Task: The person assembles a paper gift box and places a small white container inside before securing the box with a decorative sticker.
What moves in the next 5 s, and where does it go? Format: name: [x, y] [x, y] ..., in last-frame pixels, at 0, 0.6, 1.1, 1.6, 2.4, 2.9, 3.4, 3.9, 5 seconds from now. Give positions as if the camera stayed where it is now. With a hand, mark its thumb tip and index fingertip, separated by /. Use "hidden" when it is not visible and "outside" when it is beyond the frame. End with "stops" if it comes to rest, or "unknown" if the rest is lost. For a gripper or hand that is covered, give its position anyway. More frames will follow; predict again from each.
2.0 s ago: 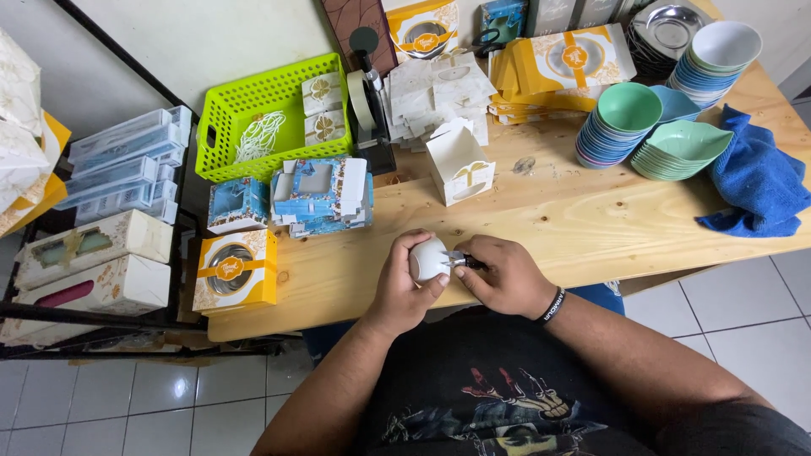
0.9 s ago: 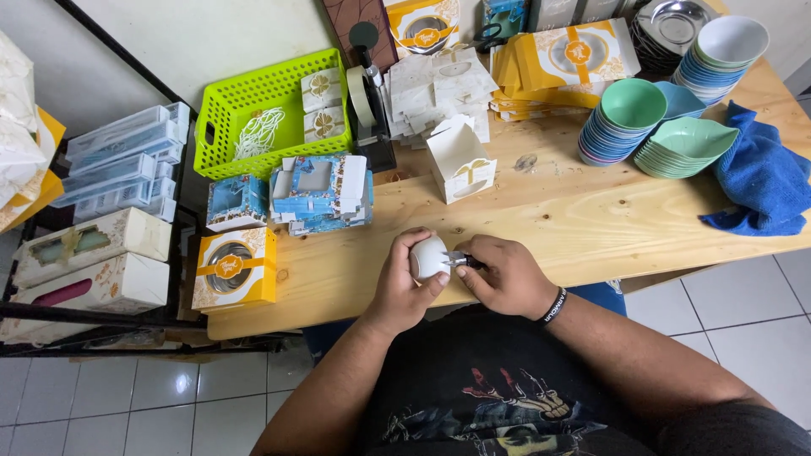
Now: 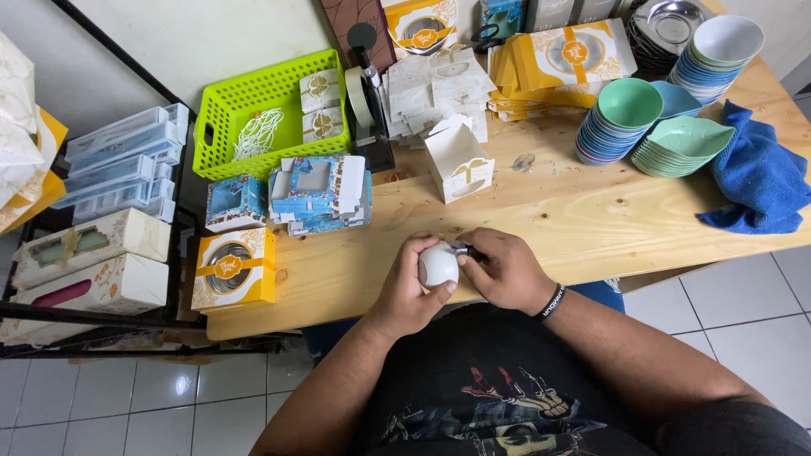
small white bowl: [438, 265] [430, 257] [435, 258] [432, 260] [431, 259] [432, 257] [433, 258] [437, 264] [430, 248]
black-handled cutter knife: [470, 251] [466, 261] [468, 259] [470, 254] [470, 254] [470, 255] [470, 253] [471, 254] [451, 275]
left hand: [452, 283]/[434, 241] [441, 274]/[425, 235] [447, 279]/[433, 232] [443, 281]/[436, 234] [435, 278]/[430, 232] [433, 270]/[429, 230] [434, 268]/[431, 235] [441, 276]/[438, 238] [423, 244]/[422, 245]
right hand: [458, 255]/[456, 241] [457, 265]/[453, 249] [458, 266]/[455, 252] [461, 260]/[458, 247] [459, 259]/[460, 251] [460, 261]/[458, 249] [461, 259]/[460, 248] [460, 258]/[459, 248] [449, 281]/[451, 268]

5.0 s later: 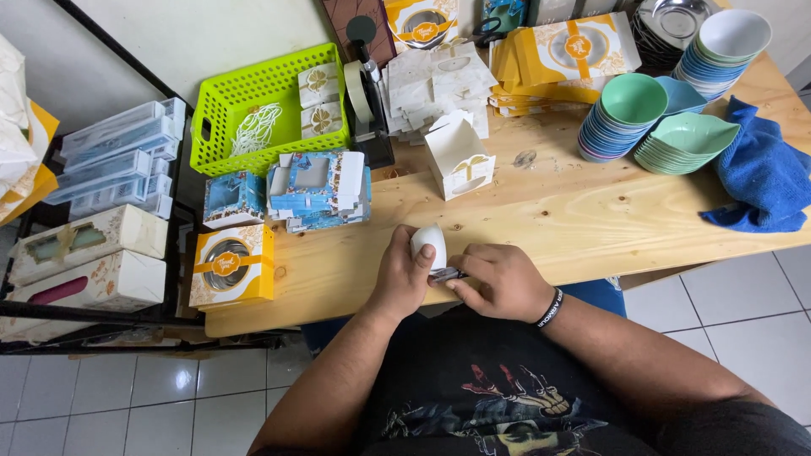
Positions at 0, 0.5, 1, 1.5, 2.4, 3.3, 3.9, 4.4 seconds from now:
small white bowl: [430, 246] [420, 244] [436, 238] [422, 181] [416, 177] [418, 191] [419, 195] [419, 199]
black-handled cutter knife: [450, 274] [463, 256] [478, 242] [455, 153] [448, 163] [440, 173] [442, 179] [441, 188]
left hand: [423, 242]/[422, 242] [407, 238]/[418, 223] [415, 231]/[425, 214] [434, 198]/[430, 139] [420, 194]/[429, 141] [426, 205]/[436, 154] [436, 216]/[440, 169] [439, 221]/[444, 177]
right hand: [448, 280]/[451, 266] [456, 264]/[465, 256] [455, 248]/[454, 234] [428, 161]/[416, 155] [435, 174]/[425, 147] [431, 177]/[415, 155] [438, 183]/[420, 169] [442, 190]/[423, 182]

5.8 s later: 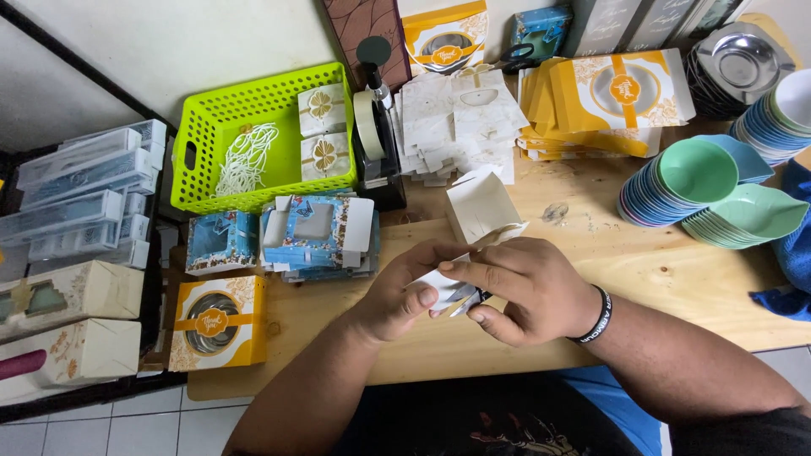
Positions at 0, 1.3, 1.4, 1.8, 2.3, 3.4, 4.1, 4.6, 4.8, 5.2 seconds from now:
small white bowl: [444, 288] [444, 282] [443, 282] [444, 276] [437, 268] stops
black-handled cutter knife: [474, 298] [480, 267] [479, 269] [492, 248] [471, 276] [473, 277] [471, 273] stops
left hand: [434, 295]/[469, 251] [453, 307]/[464, 260] [452, 307]/[463, 259] [462, 319]/[463, 247] [460, 302]/[447, 225] [462, 295]/[443, 220] [458, 291]/[440, 218] [468, 296]/[451, 223] [469, 300]/[452, 224] [460, 294]/[455, 221]
right hand: [475, 307]/[437, 262] [475, 269]/[448, 248] [472, 272]/[447, 250] [475, 250]/[460, 224] [471, 278]/[443, 241] [471, 277]/[437, 254] [467, 273]/[432, 251] [476, 265]/[438, 243] [475, 267]/[438, 243] [470, 270]/[436, 247]

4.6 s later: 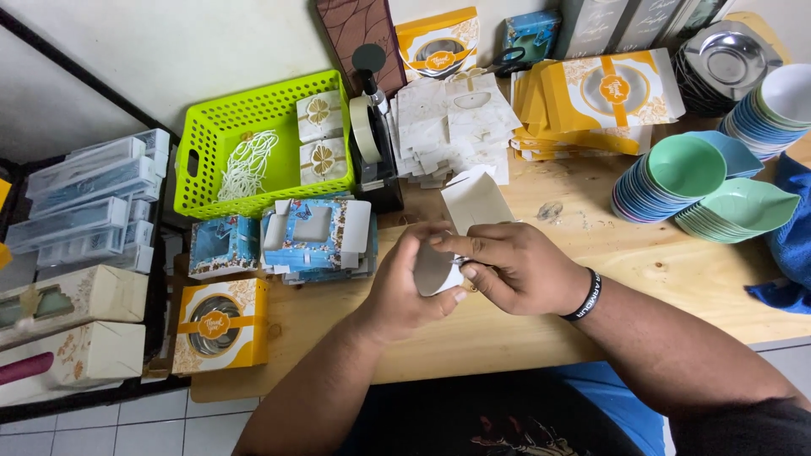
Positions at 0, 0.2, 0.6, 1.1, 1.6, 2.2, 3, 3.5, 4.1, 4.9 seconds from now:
left hand: [463, 293]/[445, 221] [464, 296]/[446, 222] [455, 290]/[449, 219] [433, 286]/[450, 222] [438, 292]/[451, 221] [454, 293]/[445, 220] [457, 292]/[441, 220] [456, 291]/[442, 221] [459, 296]/[450, 225] [451, 298]/[455, 231]
right hand: [470, 261]/[432, 240] [468, 262]/[432, 240] [464, 266]/[430, 244] [464, 276]/[431, 251] [464, 276]/[435, 249] [461, 273]/[427, 250] [458, 268]/[429, 254] [459, 274]/[428, 254] [463, 269]/[433, 263] [461, 272]/[428, 254]

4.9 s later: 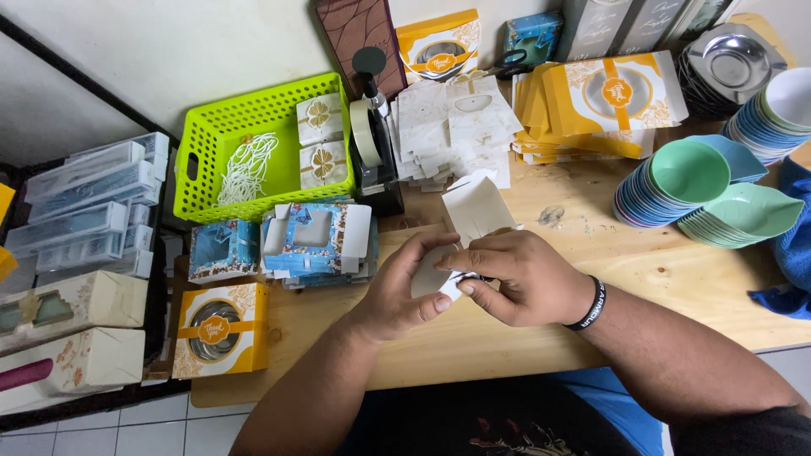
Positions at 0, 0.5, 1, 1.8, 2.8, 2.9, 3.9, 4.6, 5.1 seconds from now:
black-handled cutter knife: [469, 276] [471, 279] [470, 273] [467, 274] [467, 283] [467, 283] [466, 285] [493, 265] [475, 297]
right hand: [463, 280]/[429, 261] [462, 280]/[432, 270] [462, 276]/[432, 265] [459, 275]/[427, 261] [460, 285]/[431, 275] [460, 284]/[430, 276] [459, 287]/[434, 279] [475, 278]/[452, 245] [459, 296]/[431, 262]

